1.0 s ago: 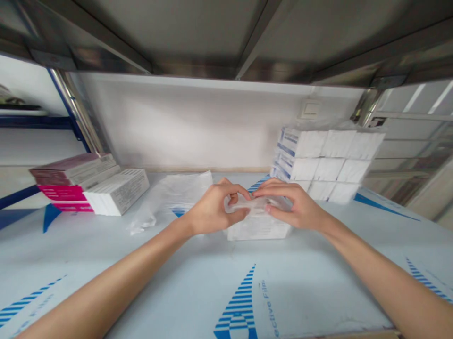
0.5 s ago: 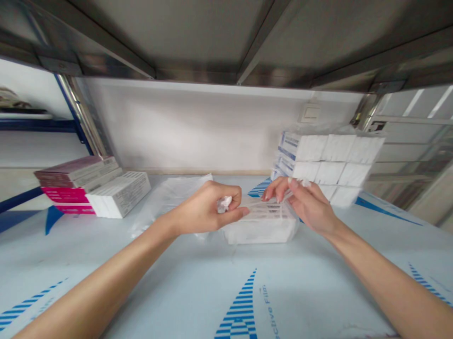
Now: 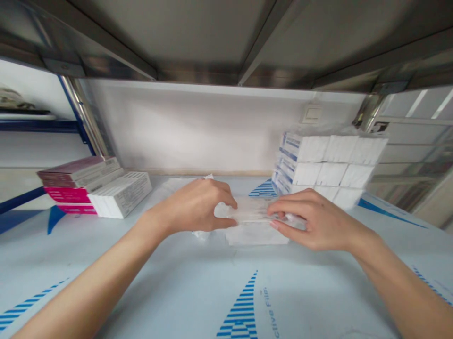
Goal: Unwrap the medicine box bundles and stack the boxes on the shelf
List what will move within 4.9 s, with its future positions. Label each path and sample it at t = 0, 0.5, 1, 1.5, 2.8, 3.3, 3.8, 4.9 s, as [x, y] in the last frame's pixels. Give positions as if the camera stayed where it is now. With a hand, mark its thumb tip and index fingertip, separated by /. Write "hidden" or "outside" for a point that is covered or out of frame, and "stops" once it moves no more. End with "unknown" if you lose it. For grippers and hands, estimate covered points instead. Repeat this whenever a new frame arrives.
bunch of white and blue medicine boxes: [258, 224] [266, 224] [262, 219] [255, 215] [271, 172] [174, 156] [132, 184] [130, 195]
clear plastic bag: [258, 220] [268, 227] [262, 226] [257, 231] [264, 224] stops
left hand: [236, 222]/[237, 213] [252, 225]/[250, 230] [248, 226]/[248, 212] [248, 225]/[230, 207] [256, 209]/[236, 164] [157, 155]/[162, 140] [110, 212]/[116, 192] [113, 218]/[109, 190]
right hand: [274, 222]/[272, 221] [285, 228]/[312, 237] [273, 229]/[266, 197] [264, 229]/[251, 193] [273, 163]/[279, 144] [178, 136]/[183, 132] [127, 161]/[145, 159] [116, 177]/[139, 172]

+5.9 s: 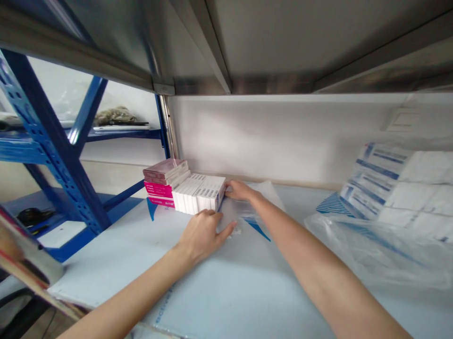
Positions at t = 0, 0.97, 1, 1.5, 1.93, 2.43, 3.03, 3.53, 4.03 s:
clear plastic bag: [372, 250] [372, 250] [372, 250] [372, 250] [399, 275] [409, 263] [417, 298] [400, 281] [394, 296]
left hand: [235, 223]/[223, 226] [253, 216]/[253, 208] [254, 214]/[254, 207] [324, 226]/[326, 218] [335, 239]/[343, 237] [348, 256]/[342, 242] [342, 239]/[327, 209] [344, 236]/[321, 236] [345, 233]/[324, 232]
right hand: [226, 195]/[221, 190] [248, 182]/[244, 177] [249, 180]/[245, 175] [332, 197]/[309, 191] [378, 250]/[362, 242] [369, 222]/[379, 222] [346, 203]/[344, 210] [361, 216]/[351, 199] [382, 207]/[381, 203]

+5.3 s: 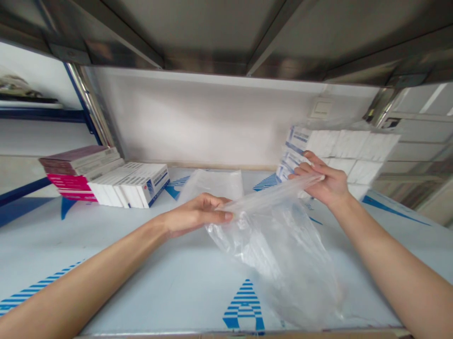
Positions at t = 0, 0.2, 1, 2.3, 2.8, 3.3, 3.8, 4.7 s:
clear plastic bag: [283, 245] [266, 221] [237, 187] [244, 197] [239, 192] [227, 183] [232, 186] [232, 195]
left hand: [236, 219]/[225, 227] [231, 200]/[223, 189] [220, 179]/[202, 155] [224, 196]/[222, 177] [213, 181]/[210, 178] [200, 169]/[189, 167] [194, 183]/[191, 180] [196, 178]/[204, 175]
right hand: [310, 165]/[308, 156] [304, 160]/[306, 153] [253, 191]/[253, 194] [266, 201]/[271, 209] [279, 187]/[283, 194] [270, 174]/[276, 184] [280, 176]/[282, 182] [270, 176]/[268, 175]

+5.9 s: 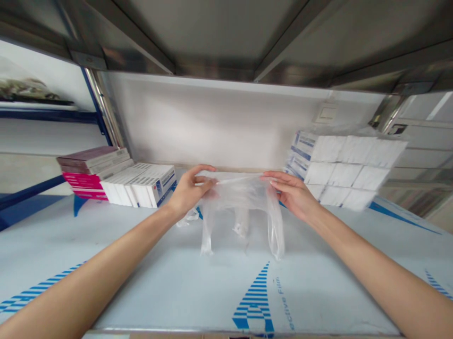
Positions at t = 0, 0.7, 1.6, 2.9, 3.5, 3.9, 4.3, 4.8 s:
clear plastic bag: [241, 195] [218, 187] [216, 199] [217, 191] [214, 194] [221, 192] stops
clear plastic bag: [320, 141] [320, 141] [320, 141] [320, 141] [320, 141] [320, 141] [318, 139] [310, 141]
left hand: [221, 181]/[216, 170] [200, 189]/[207, 173] [218, 186]/[217, 174] [211, 186]/[209, 178] [211, 184]/[209, 178] [233, 174]/[234, 173] [304, 170]/[303, 162] [299, 182]/[300, 171]
right hand: [268, 183]/[264, 174] [238, 192]/[236, 177] [218, 182]/[222, 174] [230, 172]/[229, 176] [222, 189]/[224, 184] [252, 189]/[248, 193] [322, 138]/[329, 125] [310, 151]/[306, 134]

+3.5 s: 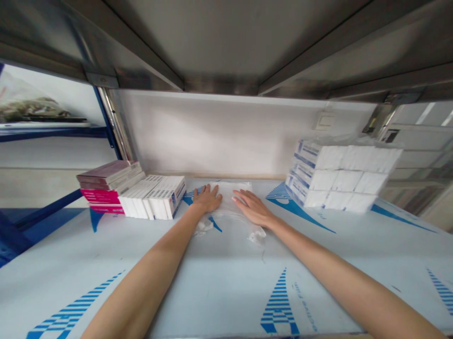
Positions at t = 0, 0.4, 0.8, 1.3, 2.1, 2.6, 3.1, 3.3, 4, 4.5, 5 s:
bunch of white and blue medicine boxes: [321, 154] [321, 154] [324, 151] [320, 155] [296, 213] [303, 220] [308, 223] [306, 223] [306, 223] [305, 218] [297, 216]
clear plastic bag: [323, 150] [323, 150] [324, 147] [316, 149] [294, 206] [302, 215] [303, 218] [303, 218] [306, 222] [305, 222] [304, 227]
left hand: [221, 193]/[218, 186] [244, 184]/[244, 182] [313, 179]/[311, 171] [307, 189]/[307, 178] [287, 219]/[286, 199] [296, 227]/[296, 203] [295, 221]/[297, 209] [290, 212]/[288, 209] [291, 217]/[293, 220] [293, 225]/[288, 213] [287, 220]/[275, 204]
right hand: [234, 198]/[234, 191] [263, 197]/[259, 201] [328, 149]/[333, 136] [316, 159]/[311, 144] [317, 226]/[310, 199] [315, 210]/[306, 191] [316, 212]/[313, 211] [322, 210]/[317, 205] [321, 220]/[332, 232] [323, 232]/[320, 215] [292, 227]/[279, 208]

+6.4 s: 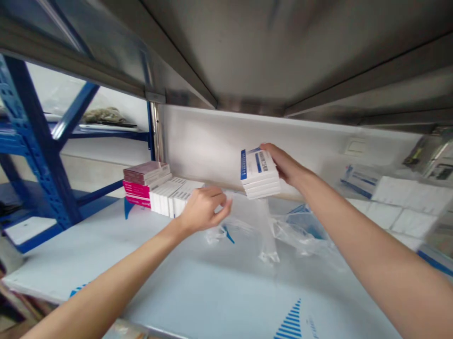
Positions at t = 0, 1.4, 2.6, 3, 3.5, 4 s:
bunch of white and blue medicine boxes: [259, 172] [169, 178] stops
clear plastic bag: [308, 237] [308, 237] [308, 237] [308, 237] [308, 237] [325, 253]
left hand: [230, 201]/[223, 210] [163, 192]/[156, 168] [194, 218]/[211, 213] [271, 224]/[272, 227] [276, 233]/[281, 232] [283, 241]/[289, 238]
right hand: [257, 148]/[254, 155] [173, 161]/[183, 162] [238, 194]/[229, 190] [295, 229]/[272, 223] [307, 235]/[290, 223] [303, 224]/[305, 227]

